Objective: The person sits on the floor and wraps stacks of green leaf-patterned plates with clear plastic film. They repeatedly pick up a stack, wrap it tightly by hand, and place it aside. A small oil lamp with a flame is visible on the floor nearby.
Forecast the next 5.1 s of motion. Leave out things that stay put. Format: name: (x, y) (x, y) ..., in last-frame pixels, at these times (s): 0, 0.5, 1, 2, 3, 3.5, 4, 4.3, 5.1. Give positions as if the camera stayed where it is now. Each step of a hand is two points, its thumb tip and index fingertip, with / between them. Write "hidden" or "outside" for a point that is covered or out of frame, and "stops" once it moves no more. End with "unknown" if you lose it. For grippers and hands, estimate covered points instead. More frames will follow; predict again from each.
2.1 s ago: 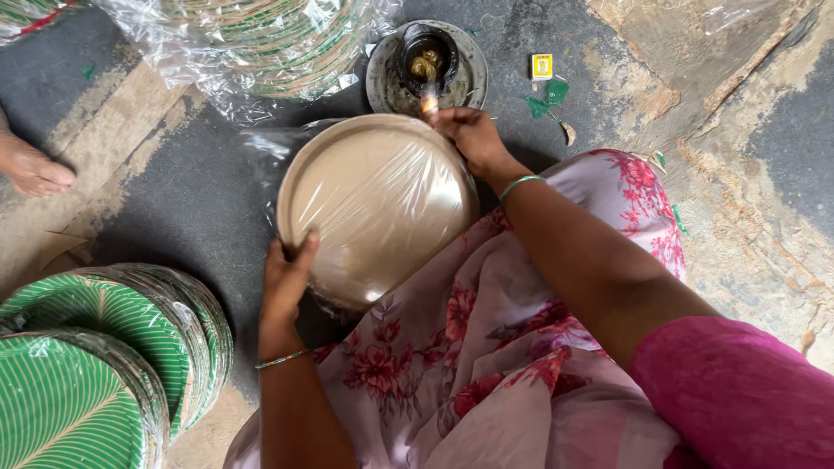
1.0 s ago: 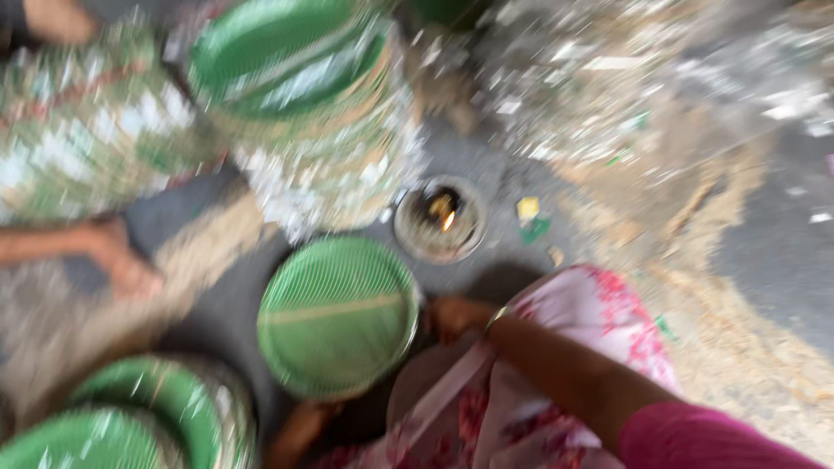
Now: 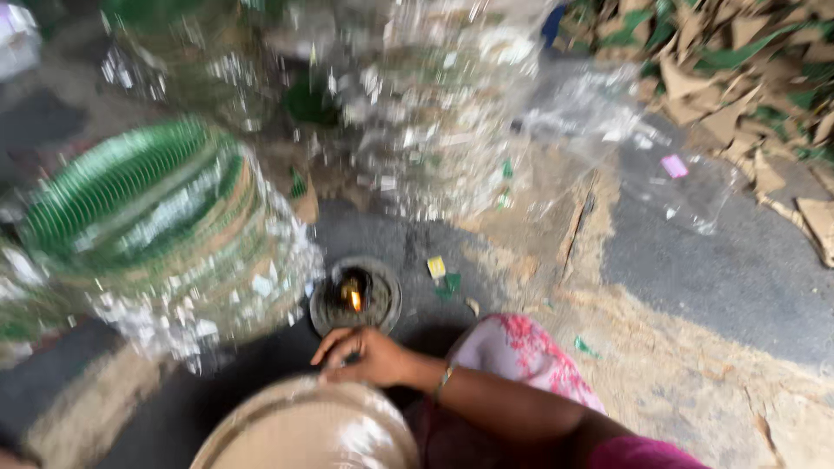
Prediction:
plastic-wrapped stack of green leaf plates: (310, 433) (354, 414) (306, 466) (337, 403) outside outside stops
plastic-wrapped stack of green leaf plates: (137, 202) (137, 202) (137, 202) (137, 202) (137, 202) (137, 202) (135, 192) (139, 191) (239, 427)
left hand: (260, 425)/(257, 418) (270, 410)/(266, 415) (216, 448)/(219, 448) (290, 456)/(280, 460) outside outside outside outside outside
right hand: (330, 370)/(330, 371) (393, 320)/(399, 312) (358, 395)/(342, 382) (378, 306)/(379, 308) outside outside (372, 364)/(362, 356) (365, 330)/(361, 285) (364, 385)/(361, 380)

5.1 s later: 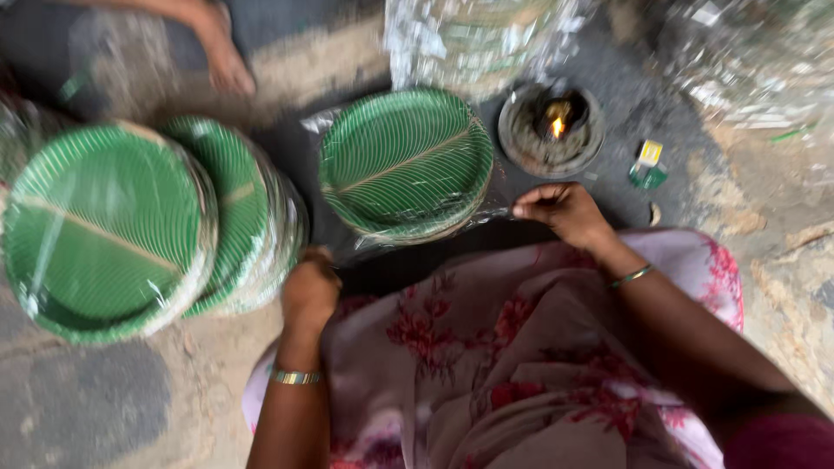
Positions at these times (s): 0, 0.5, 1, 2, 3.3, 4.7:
plastic-wrapped stack of green leaf plates: (405, 164) (405, 177) (411, 177) (468, 223) (469, 252) (426, 180)
left hand: (330, 264)/(320, 259) (379, 231)/(348, 245) (375, 249)/(374, 247) (405, 152)/(408, 155) (357, 186)/(366, 189) (432, 264)/(414, 223)
right hand: (521, 212)/(519, 207) (459, 215)/(476, 211) (492, 203)/(493, 210) (537, 165)/(536, 163) (458, 193)/(461, 188) (522, 180)/(519, 154)

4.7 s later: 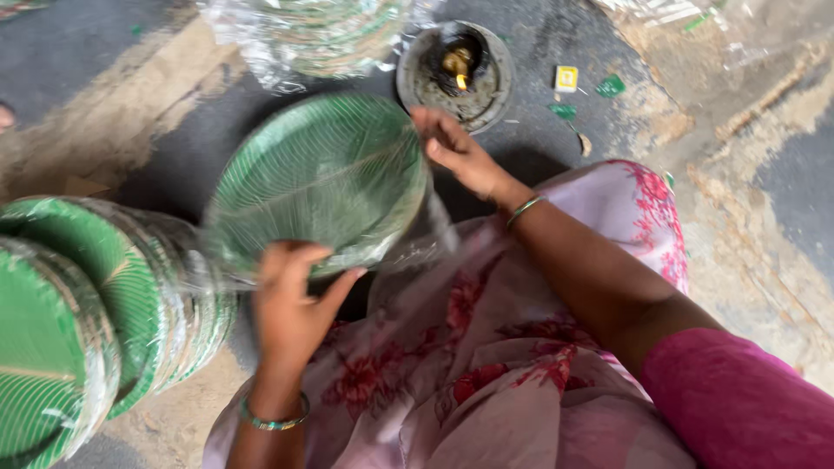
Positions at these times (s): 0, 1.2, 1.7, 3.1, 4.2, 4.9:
plastic-wrapped stack of green leaf plates: (319, 186) (281, 237) (383, 196) (396, 184) outside outside
left hand: (352, 280)/(318, 243) (145, 227)/(152, 206) (275, 185)/(275, 190) (293, 157)/(287, 164) (7, 398)/outside outside/(16, 424)
right hand: (424, 154)/(415, 122) (425, 82)/(420, 94) (427, 127)/(426, 125) (424, 110)/(419, 112) (218, 240)/(164, 213) (61, 268)/(38, 206)

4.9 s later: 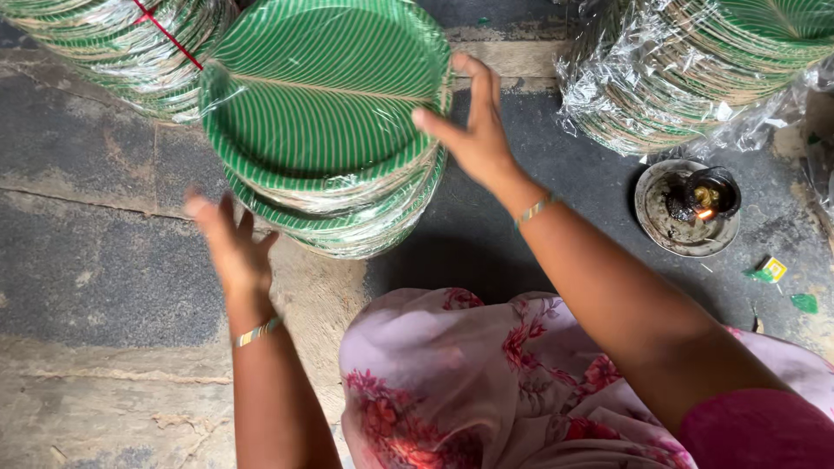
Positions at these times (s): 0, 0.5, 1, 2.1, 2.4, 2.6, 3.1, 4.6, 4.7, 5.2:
plastic-wrapped stack of green leaf plates: (326, 98) (315, 78) (333, 95) stops
plastic-wrapped stack of green leaf plates: (775, 20) (775, 20) (775, 20) outside outside outside (588, 329) (527, 174) (529, 182) (624, 71)
plastic-wrapped stack of green leaf plates: hidden hidden hidden (796, 42) (708, 45) outside outside hidden hidden hidden
left hand: (221, 204)/(223, 187) (226, 142)/(242, 136) (617, 89)/outside outside outside outside (661, 224)/(639, 201) (491, 209)/(488, 227) (490, 225)/(483, 227) (558, 124)/(561, 123)
right hand: (417, 131)/(440, 84) (413, 145)/(413, 126) (751, 49)/outside (688, 119)/(795, 111) (676, 94)/(655, 97) (757, 73)/(707, 73) (698, 448)/(699, 367) (620, 238)/(604, 244) (639, 246)/(627, 239) (720, 187)/(701, 190)

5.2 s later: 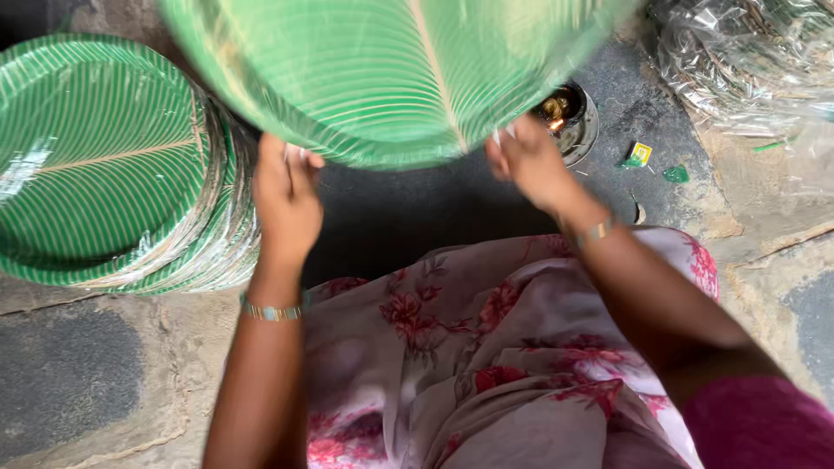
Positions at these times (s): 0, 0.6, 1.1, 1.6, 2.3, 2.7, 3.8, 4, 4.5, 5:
plastic-wrapped stack of green leaf plates: (397, 59) (485, 212) (498, 219) (484, 215) (493, 215) (484, 215) (435, 179) (434, 178) (552, 226) (475, 212)
left hand: (306, 146)/(306, 145) (442, 132)/(437, 135) (458, 134)/(450, 140) (440, 144)/(447, 140) (424, 195)/(418, 205) (443, 209)/(416, 206) (379, 237)/(358, 215) (376, 249)/(371, 249) (356, 146)/(359, 133) (393, 152)/(392, 161)
right hand: (503, 129)/(493, 136) (561, 170)/(562, 163) (569, 168)/(589, 173) (519, 191)/(512, 170) (576, 164)/(567, 166) (565, 168)/(559, 173) (504, 234)/(505, 217) (503, 246)/(504, 243) (589, 149)/(573, 141) (551, 164)/(548, 163)

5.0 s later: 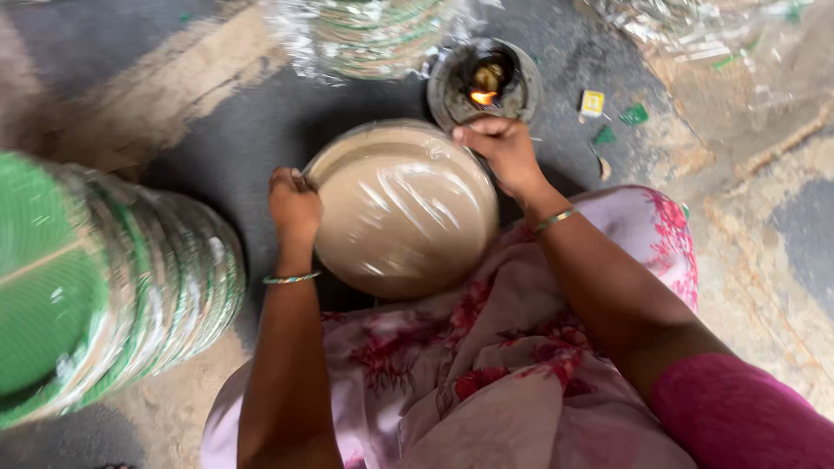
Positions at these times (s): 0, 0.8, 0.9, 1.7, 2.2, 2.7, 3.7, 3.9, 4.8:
plastic-wrapped stack of green leaf plates: (399, 208) (386, 213) (388, 220) (415, 189) (355, 176) outside hidden hidden outside
plastic-wrapped stack of green leaf plates: hidden hidden hidden hidden hidden hidden outside (313, 168) (316, 170)
left hand: (293, 167)/(296, 176) (289, 147)/(296, 150) (312, 161)/(323, 157) (358, 207)/(345, 209) (298, 247)/(191, 203) (97, 282)/(29, 280) outside outside (289, 224)/(247, 234)
right hand: (460, 137)/(458, 136) (456, 161)/(453, 138) (437, 171)/(426, 154) (486, 112)/(483, 119) (476, 151)/(452, 110) (426, 209)/(410, 196) (499, 90)/(530, 26) (489, 94)/(468, 83) (385, 180)/(420, 129)

